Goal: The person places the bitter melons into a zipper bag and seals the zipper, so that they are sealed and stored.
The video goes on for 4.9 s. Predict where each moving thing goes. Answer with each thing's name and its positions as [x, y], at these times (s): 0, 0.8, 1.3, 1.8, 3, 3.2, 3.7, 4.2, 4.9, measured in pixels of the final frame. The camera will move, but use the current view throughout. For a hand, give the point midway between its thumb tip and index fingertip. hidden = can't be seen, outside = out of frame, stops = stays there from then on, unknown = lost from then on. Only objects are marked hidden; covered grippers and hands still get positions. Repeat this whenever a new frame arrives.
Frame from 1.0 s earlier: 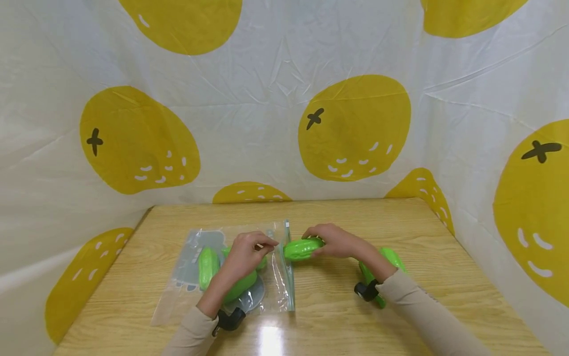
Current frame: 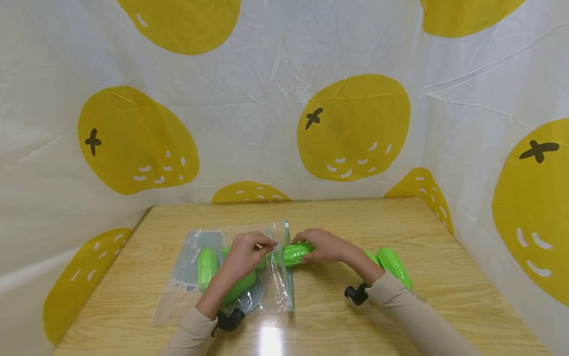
green bitter melon: [292, 255] [287, 256] [286, 256] [284, 257] [279, 258] [278, 258] [273, 261] [270, 263] [260, 262]
right hand: [303, 255] [299, 257] [298, 256] [297, 257] [298, 255] [297, 255] [294, 256] [293, 258] [290, 262]

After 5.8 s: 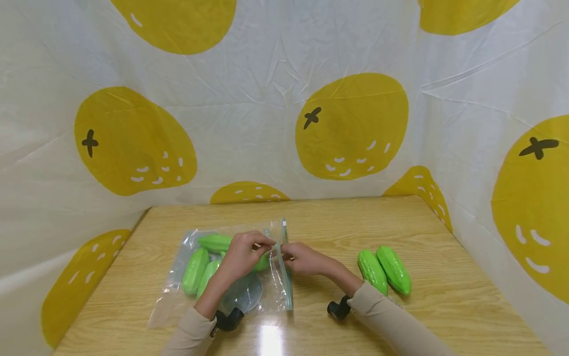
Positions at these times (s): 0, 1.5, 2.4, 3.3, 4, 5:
right hand: [283, 263] [306, 251] [322, 244] [344, 242] [365, 243] [403, 259]

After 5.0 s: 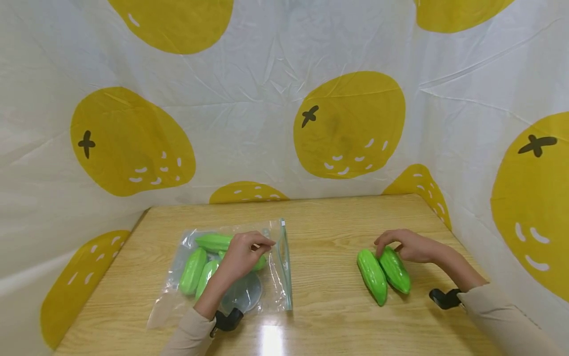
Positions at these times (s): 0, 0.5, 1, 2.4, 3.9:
green bitter melon: [395, 269] [393, 268] [393, 265] [367, 244] [335, 242]
right hand: [402, 258] [401, 260] [402, 257] [377, 244] [347, 244]

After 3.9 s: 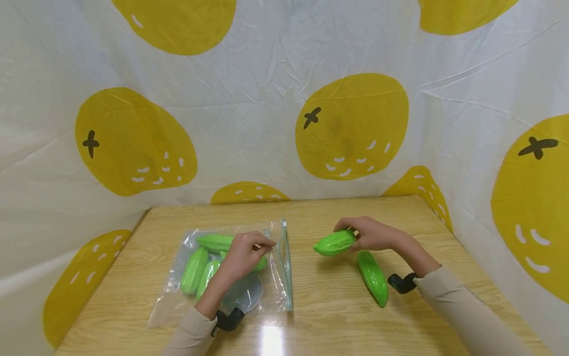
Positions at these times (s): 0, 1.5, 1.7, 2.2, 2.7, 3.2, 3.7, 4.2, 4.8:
green bitter melon: [336, 242] [312, 245] [309, 245] [304, 248] [297, 253] [292, 256] [291, 257] stops
right hand: [348, 244] [326, 246] [324, 246] [318, 248] [311, 252] [307, 257] stops

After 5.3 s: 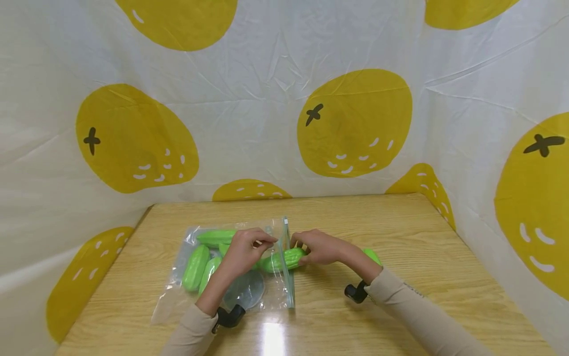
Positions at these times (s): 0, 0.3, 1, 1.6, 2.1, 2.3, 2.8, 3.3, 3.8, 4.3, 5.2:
green bitter melon: [282, 260] [280, 260] [272, 262] [267, 263] [259, 268] [252, 272] [246, 279] stops
right hand: [301, 257] [298, 257] [291, 259] [294, 261] [289, 264] [286, 264] [284, 264] [302, 257] [328, 250] [353, 250] [380, 260]

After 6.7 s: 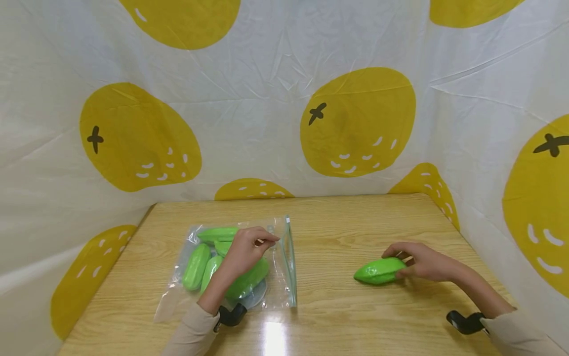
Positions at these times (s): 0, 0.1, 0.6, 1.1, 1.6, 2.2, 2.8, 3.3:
green bitter melon: [380, 271] [381, 268] [377, 261] [366, 257] [347, 255] [329, 252] [312, 247] [298, 246]
right hand: [395, 269] [395, 267] [392, 261] [380, 258] [363, 257] [344, 252] [326, 246] [313, 245]

